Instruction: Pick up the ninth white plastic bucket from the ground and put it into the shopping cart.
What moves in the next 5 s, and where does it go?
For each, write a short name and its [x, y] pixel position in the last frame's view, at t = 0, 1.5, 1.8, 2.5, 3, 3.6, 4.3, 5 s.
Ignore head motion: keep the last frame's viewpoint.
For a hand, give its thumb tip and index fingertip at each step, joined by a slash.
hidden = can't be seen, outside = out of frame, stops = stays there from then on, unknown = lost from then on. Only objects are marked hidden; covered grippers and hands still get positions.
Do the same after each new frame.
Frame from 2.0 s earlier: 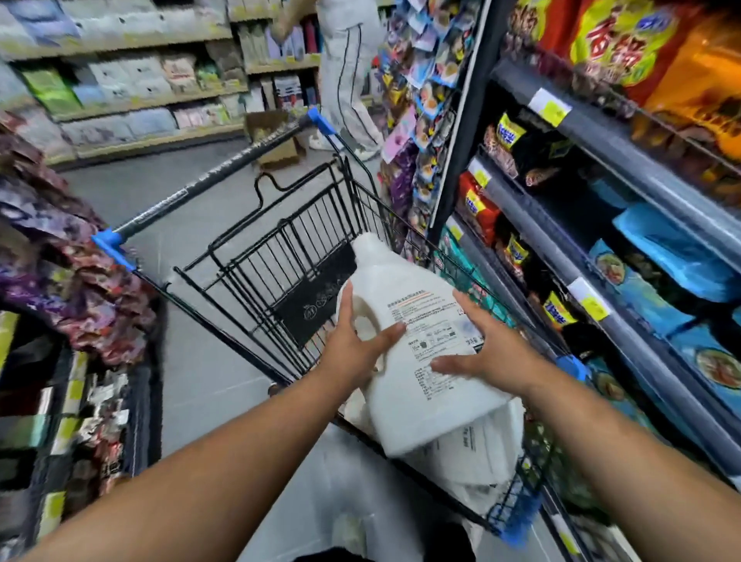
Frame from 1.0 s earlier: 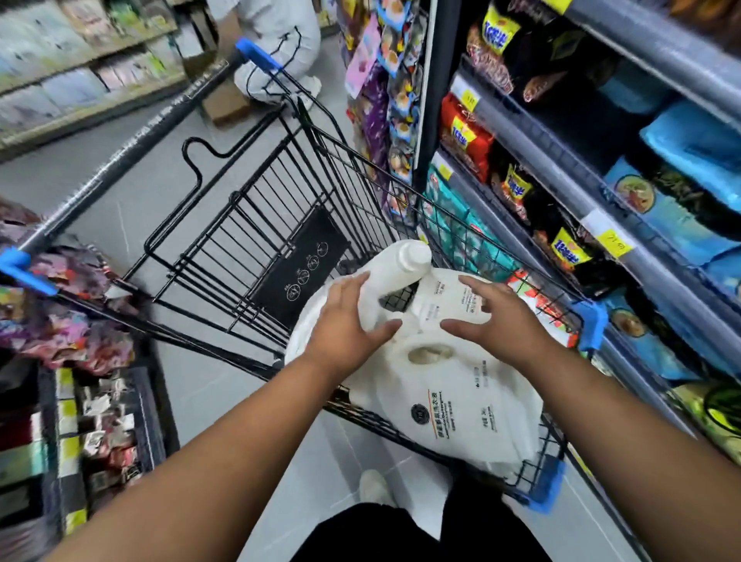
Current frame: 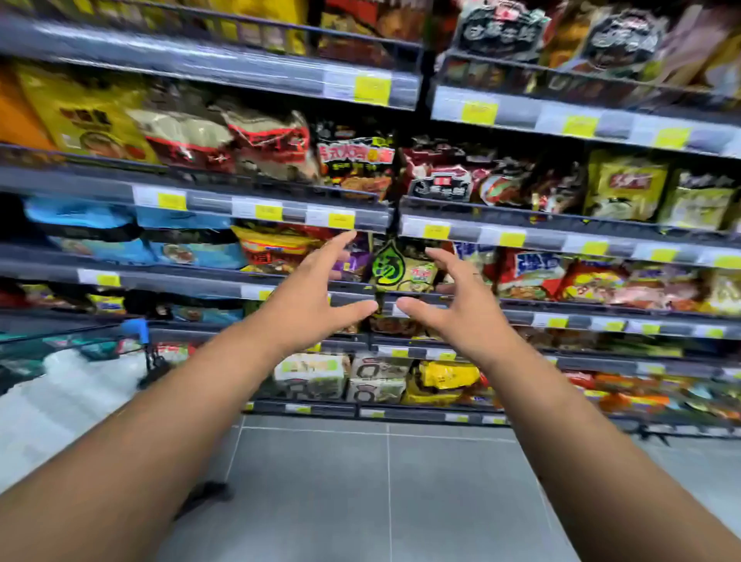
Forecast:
left hand: [393, 306]/[371, 229] outside outside outside outside outside outside outside
right hand: [412, 302]/[439, 247] outside outside outside outside outside outside unknown

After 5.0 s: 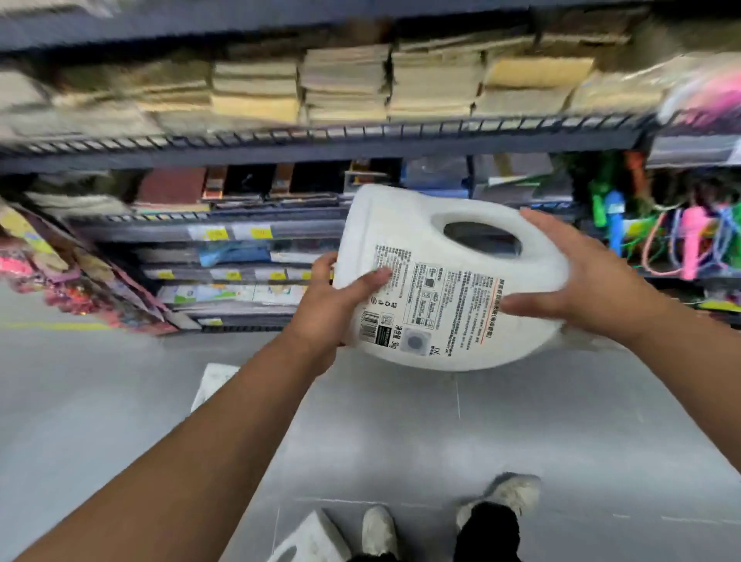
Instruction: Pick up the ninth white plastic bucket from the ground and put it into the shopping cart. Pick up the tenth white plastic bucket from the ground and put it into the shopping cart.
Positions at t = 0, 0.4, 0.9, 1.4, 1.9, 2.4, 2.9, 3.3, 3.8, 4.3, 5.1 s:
white plastic detergent jug: [446, 284] outside hidden hidden hidden hidden hidden hidden hidden hidden hidden
left hand: [394, 272]/[360, 248] outside unknown

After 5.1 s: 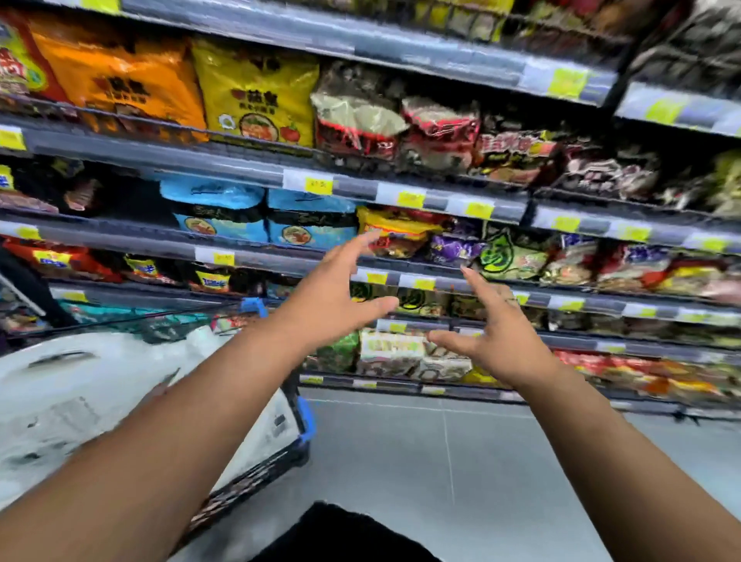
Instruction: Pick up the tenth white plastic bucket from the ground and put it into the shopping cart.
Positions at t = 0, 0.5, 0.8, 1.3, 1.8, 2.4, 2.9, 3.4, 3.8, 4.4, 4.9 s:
left hand: [397, 297]/[382, 226] outside outside outside outside outside outside outside outside outside outside
right hand: [428, 332]/[454, 261] outside outside outside outside outside outside outside outside outside outside

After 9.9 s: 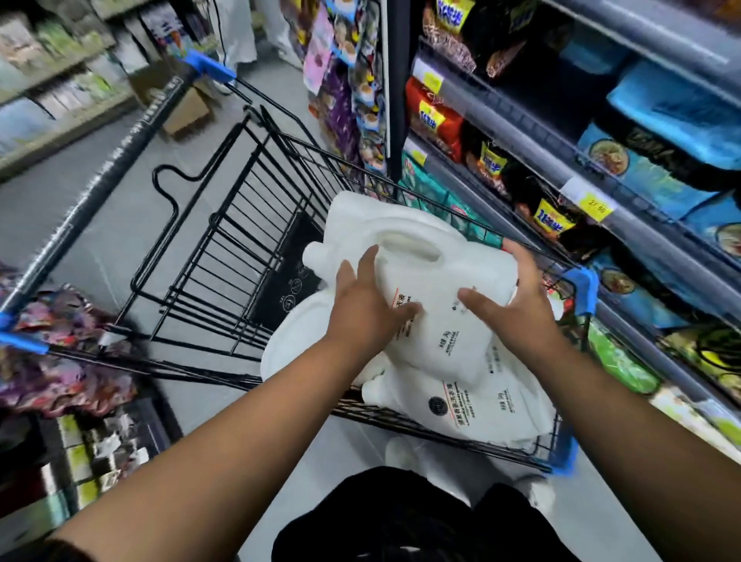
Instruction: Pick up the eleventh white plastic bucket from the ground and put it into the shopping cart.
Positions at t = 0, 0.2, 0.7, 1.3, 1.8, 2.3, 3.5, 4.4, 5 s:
left hand: [419, 303]/[372, 245] [434, 289]/[407, 228] outside unknown
right hand: [459, 289]/[501, 241] [495, 293]/[545, 244] outside unknown

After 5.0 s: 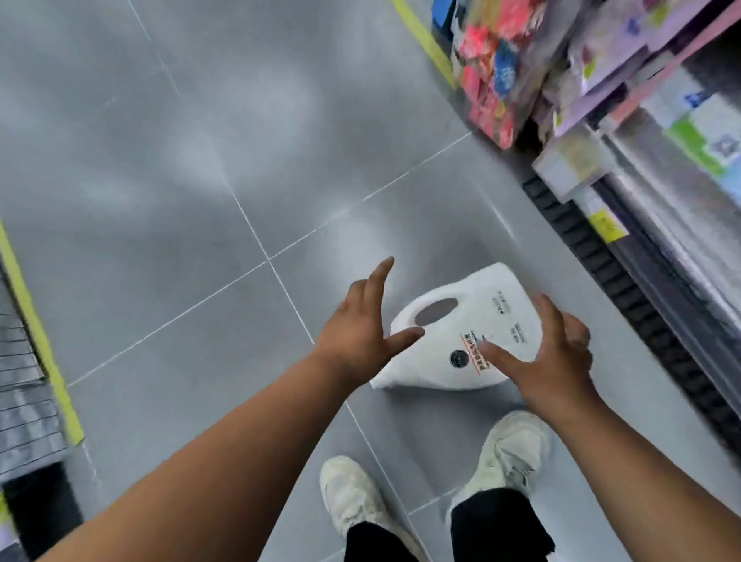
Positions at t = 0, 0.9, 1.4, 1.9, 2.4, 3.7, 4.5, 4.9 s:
white plastic detergent jug: [463, 336] [480, 347] hidden hidden hidden hidden hidden hidden
left hand: [423, 329]/[387, 260] [472, 352]/[445, 286] unknown
right hand: [481, 348]/[528, 295] [500, 356]/[553, 331] unknown

